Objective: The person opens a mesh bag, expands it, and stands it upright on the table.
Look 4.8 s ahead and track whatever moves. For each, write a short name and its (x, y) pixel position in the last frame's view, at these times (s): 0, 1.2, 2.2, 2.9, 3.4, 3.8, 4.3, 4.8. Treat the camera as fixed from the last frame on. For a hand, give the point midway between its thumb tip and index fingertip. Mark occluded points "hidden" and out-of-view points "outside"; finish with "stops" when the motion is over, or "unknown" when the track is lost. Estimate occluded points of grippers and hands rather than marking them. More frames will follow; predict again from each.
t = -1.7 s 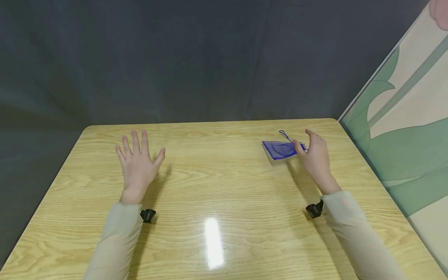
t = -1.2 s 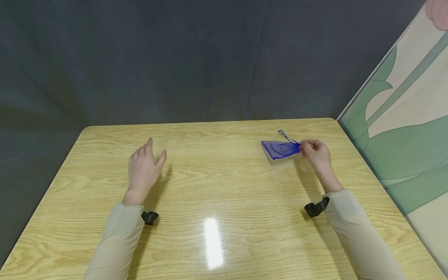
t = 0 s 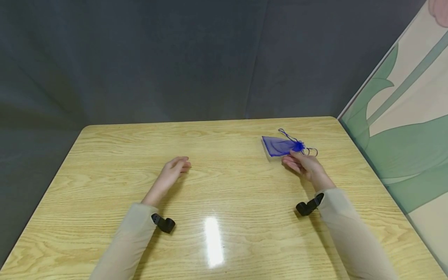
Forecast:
blue mesh drawstring bag: (281, 146) (279, 145) (260, 150) (243, 162) (238, 169) (234, 170) (236, 172) (233, 175)
left hand: (190, 159) (202, 157) (220, 148) (230, 155) (233, 159) (231, 159) (232, 165) (230, 159)
right hand: (294, 153) (289, 151) (276, 154) (260, 162) (253, 166) (251, 166) (249, 158) (245, 162)

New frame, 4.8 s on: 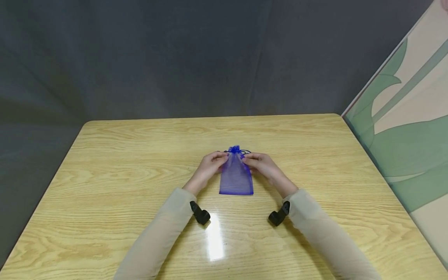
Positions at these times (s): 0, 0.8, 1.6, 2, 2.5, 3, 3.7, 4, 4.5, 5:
left hand: (233, 156) (233, 153) (227, 151) (225, 151) (228, 152) (225, 151) (223, 150) stops
right hand: (248, 160) (245, 155) (246, 154) (247, 154) (245, 155) (248, 154) (250, 153) (249, 153) (249, 151) (251, 150)

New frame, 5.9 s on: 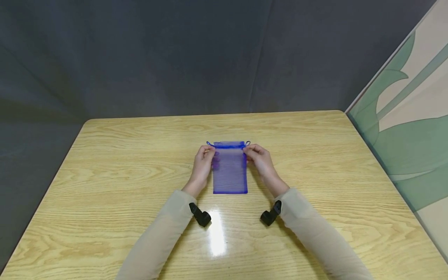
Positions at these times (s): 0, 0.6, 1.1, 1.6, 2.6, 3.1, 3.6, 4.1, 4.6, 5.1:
blue mesh drawstring bag: (230, 168) (233, 167) (230, 164) (234, 161) (229, 157) (231, 153) stops
left hand: (220, 149) (227, 159) (225, 157) (230, 163) (224, 155) (226, 155) stops
right hand: (249, 150) (250, 149) (246, 160) (250, 156) (246, 160) (249, 154) (248, 155) (248, 150) stops

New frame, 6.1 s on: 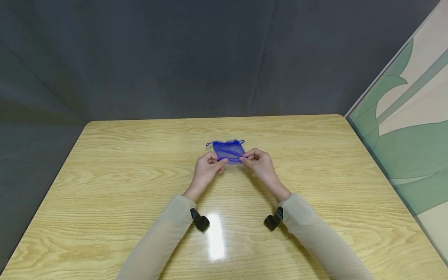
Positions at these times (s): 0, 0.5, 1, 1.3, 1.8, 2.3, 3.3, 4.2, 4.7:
left hand: (228, 162) (229, 152) (232, 158) stops

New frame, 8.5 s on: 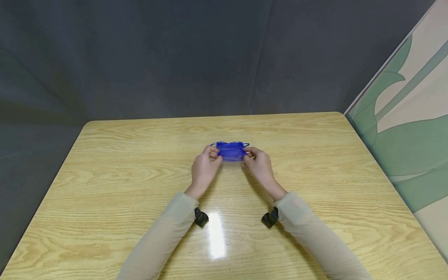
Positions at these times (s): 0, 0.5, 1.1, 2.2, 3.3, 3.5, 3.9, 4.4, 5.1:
blue mesh drawstring bag: (231, 152) (233, 154) (233, 148) (233, 151) (234, 140) (234, 136) (232, 134) (232, 133) (229, 131)
left hand: (225, 155) (226, 153) (225, 150) (225, 150) (227, 149) (226, 148) stops
right hand: (249, 153) (252, 155) (252, 152) (252, 151) (253, 145) (253, 143) (252, 141) (252, 140) (240, 153)

